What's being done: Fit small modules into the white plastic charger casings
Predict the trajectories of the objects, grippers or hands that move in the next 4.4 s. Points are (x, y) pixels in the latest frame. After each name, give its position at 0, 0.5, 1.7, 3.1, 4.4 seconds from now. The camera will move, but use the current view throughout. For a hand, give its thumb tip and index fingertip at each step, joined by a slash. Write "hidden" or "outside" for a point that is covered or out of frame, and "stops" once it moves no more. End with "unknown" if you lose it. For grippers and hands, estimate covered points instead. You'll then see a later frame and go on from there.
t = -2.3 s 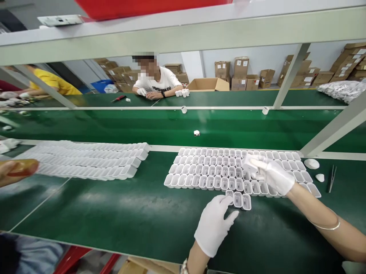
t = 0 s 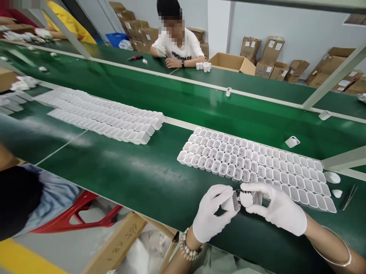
white plastic charger casing: (231, 202) (231, 203) (232, 205) (272, 148) (293, 141)
left hand: (233, 206)/(234, 192) (236, 210)/(234, 192) (238, 212)/(235, 194) (236, 209)/(239, 189) (235, 204)/(244, 197)
right hand: (248, 208)/(241, 189) (249, 210)/(239, 195) (241, 214)/(235, 190) (266, 149)/(267, 138) (266, 220)/(258, 195)

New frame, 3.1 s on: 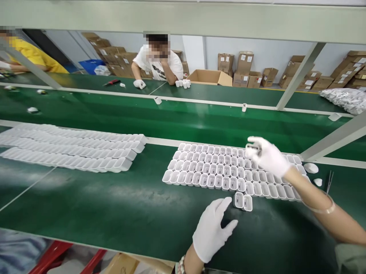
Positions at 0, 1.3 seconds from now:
white plastic charger casing: (252, 151) (272, 141)
left hand: (229, 219)/(229, 198) (228, 215)/(236, 205)
right hand: (247, 153)/(247, 142) (259, 224)/(249, 200)

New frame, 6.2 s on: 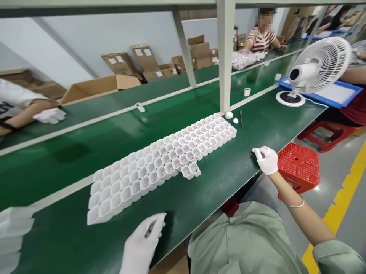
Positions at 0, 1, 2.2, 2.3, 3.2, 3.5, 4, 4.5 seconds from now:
white plastic charger casing: (187, 172) (187, 172) (191, 180) (190, 180) (191, 183) (186, 182) stops
left hand: (163, 219)/(162, 218) (169, 203)/(166, 197) (192, 183)/(190, 173) (192, 184)/(187, 171) (196, 188)/(183, 175) (191, 188)/(177, 175) (194, 188)/(182, 174) (194, 188)/(183, 173)
right hand: (254, 150)/(254, 153) (241, 142)/(237, 146) (201, 178)/(191, 169) (200, 179)/(190, 169) (198, 183)/(186, 167) (198, 177)/(187, 161) (197, 181)/(186, 163) (197, 183)/(186, 165)

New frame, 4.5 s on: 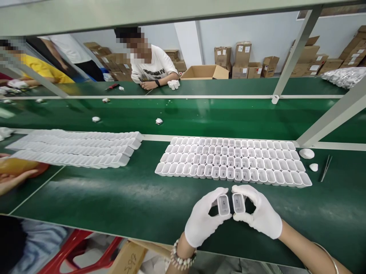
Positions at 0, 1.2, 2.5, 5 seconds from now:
right hand: (234, 216)/(233, 188) (234, 209)/(229, 186) (232, 213)/(226, 190) (228, 134)/(229, 129)

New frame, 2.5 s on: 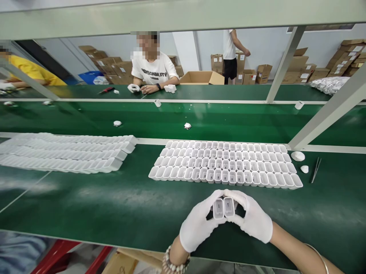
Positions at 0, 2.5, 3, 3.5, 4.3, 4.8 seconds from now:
white plastic charger casing: (218, 209) hidden hidden (212, 205) (208, 207) (208, 205)
white plastic charger casing: (229, 207) hidden hidden (223, 203) stops
small white-capped charger module: (188, 126) (188, 126) (218, 125) (224, 122) (203, 207) (196, 206)
right hand: (226, 216)/(220, 193) (223, 138)/(224, 133) (225, 126)/(226, 125) (229, 116)/(229, 117) (222, 212)/(214, 192) (224, 209)/(215, 193)

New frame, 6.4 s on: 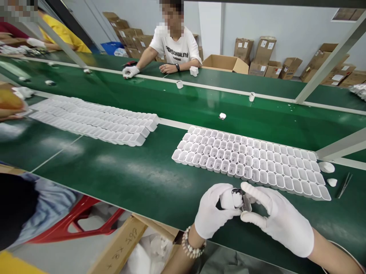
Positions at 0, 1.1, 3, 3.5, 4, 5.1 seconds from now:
white plastic charger casing: (230, 200) (237, 220) (298, 139) (327, 143) stops
white plastic charger casing: (247, 202) hidden hidden hidden (236, 206) (236, 204)
small white-capped charger module: (238, 199) (237, 209) hidden hidden hidden hidden
small white-capped charger module: (222, 116) (222, 116) (222, 116) (250, 118) (294, 123) (249, 205)
left hand: (244, 212)/(232, 189) (243, 221)/(238, 198) unknown
right hand: (245, 211)/(241, 185) (240, 222)/(239, 222) (286, 123)/(289, 121) unknown

